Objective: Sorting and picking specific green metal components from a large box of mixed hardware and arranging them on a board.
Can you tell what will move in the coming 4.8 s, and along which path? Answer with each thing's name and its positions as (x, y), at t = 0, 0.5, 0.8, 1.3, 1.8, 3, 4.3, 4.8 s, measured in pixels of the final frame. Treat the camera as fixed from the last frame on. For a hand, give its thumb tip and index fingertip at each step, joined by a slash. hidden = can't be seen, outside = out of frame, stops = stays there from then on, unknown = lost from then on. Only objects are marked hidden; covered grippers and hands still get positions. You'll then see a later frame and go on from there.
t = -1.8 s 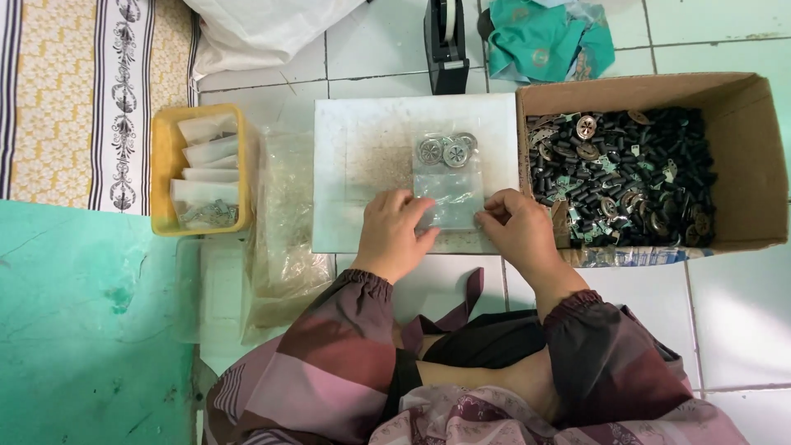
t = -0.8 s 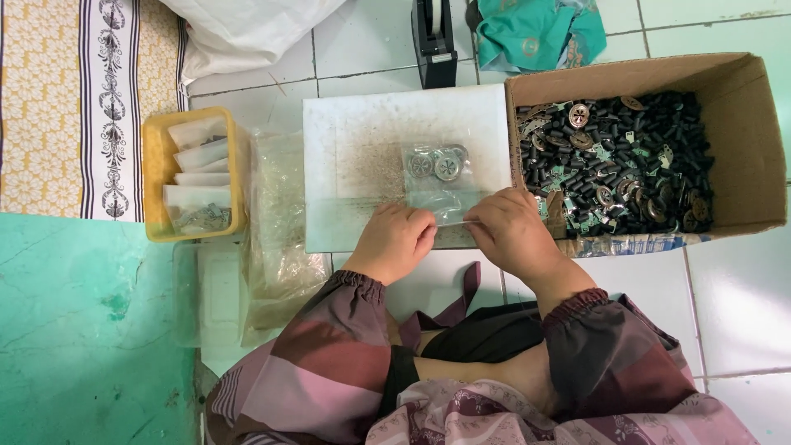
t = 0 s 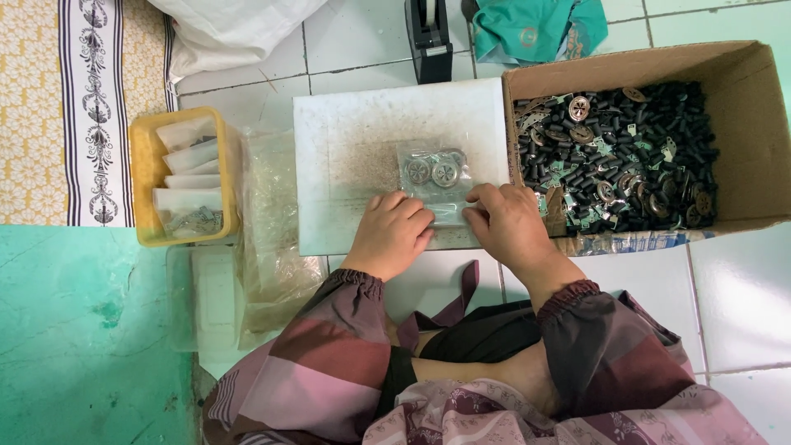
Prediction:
clear plastic bag of round metal ornaments: (435, 184) (434, 181) (440, 204) (443, 211) (448, 208) (438, 200) (435, 203) (449, 202)
strip of clear tape: hidden hidden hidden hidden hidden (449, 50) (450, 194) (456, 205)
left hand: (428, 226)/(425, 220) (424, 215)/(423, 216) (423, 218)/(426, 208) (425, 218)/(423, 219) (429, 217)/(427, 220) (418, 214)/(419, 217) (419, 201)/(412, 221) (432, 203)/(423, 219)
right hand: (471, 213)/(473, 199) (467, 217)/(463, 207) (470, 218)/(468, 201) (467, 211)/(472, 197) (489, 118)/(494, 110) (455, 49)/(470, 32) (465, 189)/(479, 187) (465, 210)/(473, 210)

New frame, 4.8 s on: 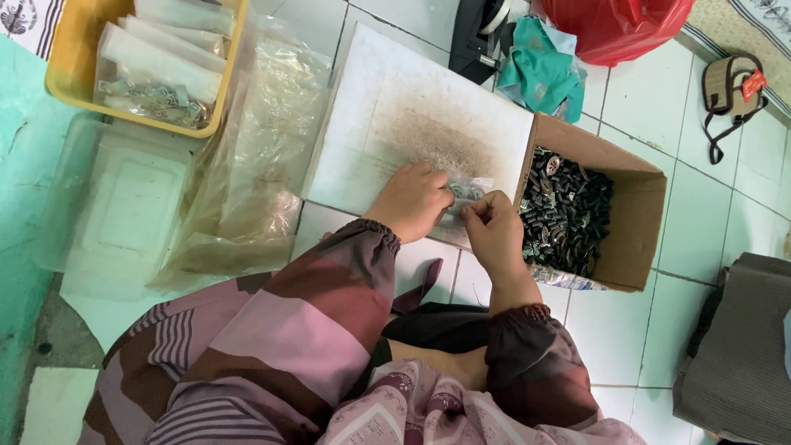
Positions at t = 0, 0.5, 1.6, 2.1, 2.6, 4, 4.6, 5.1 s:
clear plastic bag of round metal ornaments: (461, 201) (463, 198) (462, 203) (463, 202) (464, 191) (244, 59) (176, 22) (176, 22)
left hand: (450, 197)/(431, 208) (446, 195)/(455, 195) (447, 197)/(463, 187) (444, 204)/(458, 192) (448, 224)/(445, 211) (174, 55)/(142, 24) (257, 127)/(255, 125) (252, 198)/(240, 180)
right hand: (467, 213)/(476, 215) (466, 205)/(477, 210) (484, 222)/(483, 210) (481, 256)/(464, 226) (474, 220)/(475, 217) (260, 58)/(285, 29) (230, 214)/(225, 197) (315, 269)/(307, 250)

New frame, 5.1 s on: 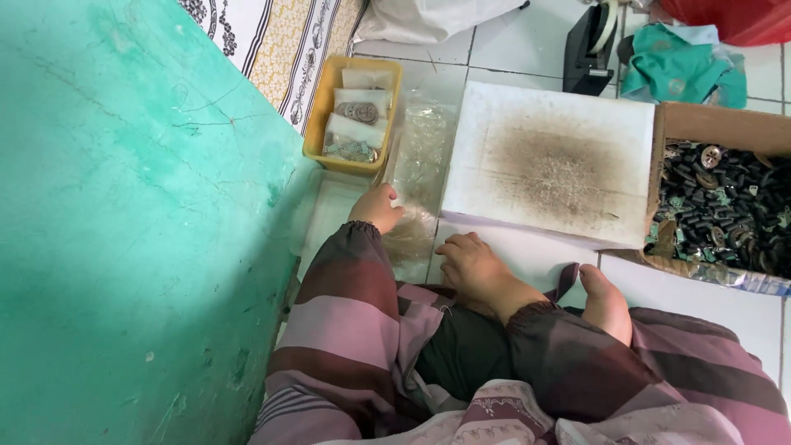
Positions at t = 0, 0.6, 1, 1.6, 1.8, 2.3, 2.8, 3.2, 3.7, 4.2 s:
left hand: (400, 208)/(393, 199) (399, 203)/(393, 217) (413, 211)/(402, 193) (540, 330)/(526, 298) (547, 328)/(531, 294) (675, 289)/(690, 273) (678, 298)/(689, 267) (670, 294)/(683, 266) (665, 294)/(669, 274) (673, 292)/(684, 264)
right hand: (447, 268)/(440, 252) (451, 257)/(449, 246) (464, 288)/(461, 279) (540, 306)/(544, 295) (577, 309)/(570, 302) (729, 238)/(727, 224) (711, 238)/(705, 224) (661, 235)/(662, 220) (627, 224)/(630, 202) (700, 243)/(712, 233)

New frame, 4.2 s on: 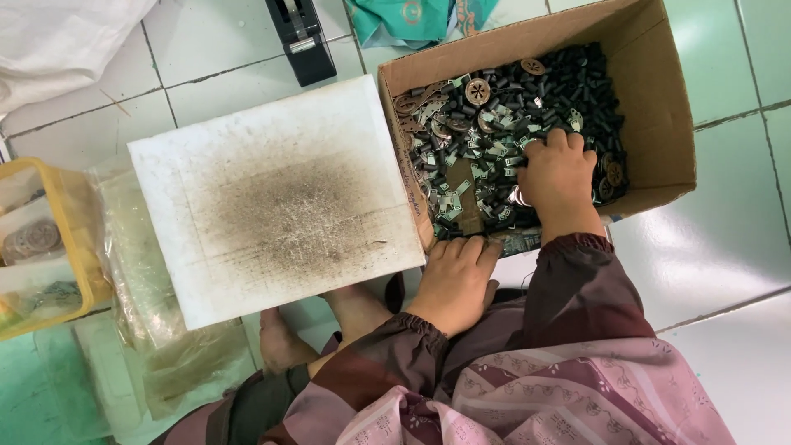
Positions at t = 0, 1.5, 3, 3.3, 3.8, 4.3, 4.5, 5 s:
left hand: (495, 281)/(494, 246) (502, 274)/(494, 235) (497, 271)/(490, 231) (498, 273)/(489, 230) (496, 273)/(488, 233) (498, 275)/(489, 232) (497, 274)/(489, 235) (492, 245)/(489, 232)
right hand: (523, 174)/(531, 156) (502, 174)/(508, 165) (495, 179)/(496, 169) (495, 182)/(499, 170) (511, 170)/(508, 162) (508, 184)/(503, 181) (506, 187)/(504, 182) (475, 167)/(470, 162)

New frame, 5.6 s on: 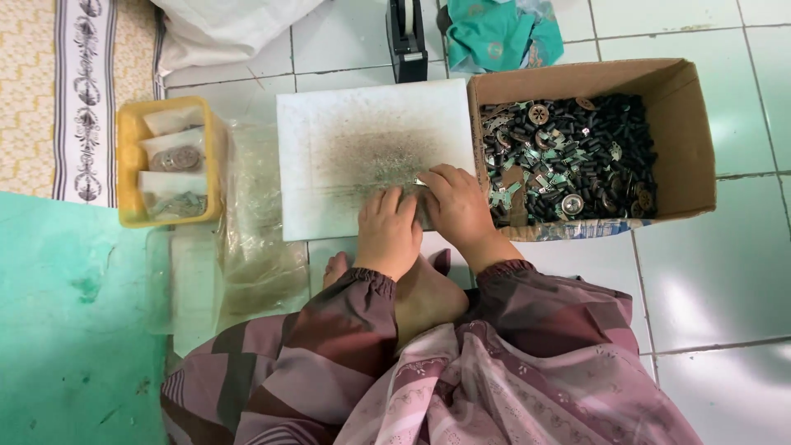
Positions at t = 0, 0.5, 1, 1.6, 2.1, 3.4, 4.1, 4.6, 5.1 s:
cardboard box of mixed hardware: (588, 151) (588, 151) (588, 151) (588, 151) (588, 151) (579, 159) (586, 174) stops
left hand: (415, 222)/(412, 202) (434, 292)/(421, 279) (419, 324)/(386, 321) (418, 419)/(376, 397) (407, 415)/(374, 391) (488, 243)/(490, 238) (531, 247)/(541, 241) (532, 264)/(534, 261) (530, 259)/(536, 256)
right hand: (428, 192)/(421, 176) (433, 308)/(429, 295) (531, 421)/(531, 414) outside outside (527, 251)/(522, 249) (513, 223)/(512, 209) (504, 235)/(509, 215) (505, 226)/(504, 224)

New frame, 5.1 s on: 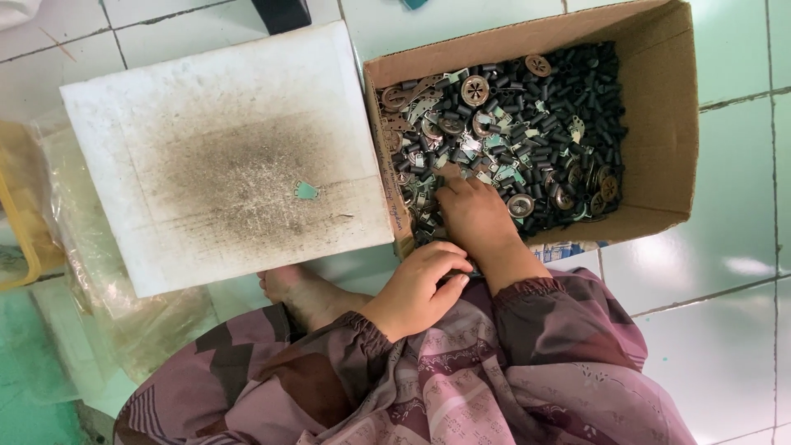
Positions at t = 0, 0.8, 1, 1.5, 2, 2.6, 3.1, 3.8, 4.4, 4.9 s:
small flat rectangular metal piece: hidden hidden hidden hidden (449, 210) (425, 243) (431, 248) stops
left hand: (465, 275)/(472, 268) (427, 242)/(448, 230) (419, 239)/(441, 214) (413, 241)/(437, 208) (415, 241)/(440, 209) (403, 229)/(438, 210) (398, 224)/(447, 218) stops
right hand: (446, 205)/(445, 201) (454, 204)/(447, 195) (485, 185)/(472, 177) (449, 218)/(454, 204) (455, 202)/(460, 198) (485, 190)/(477, 179) (502, 190)/(509, 169) (504, 191)/(509, 173) (526, 179)/(515, 169) (513, 191)/(514, 187)

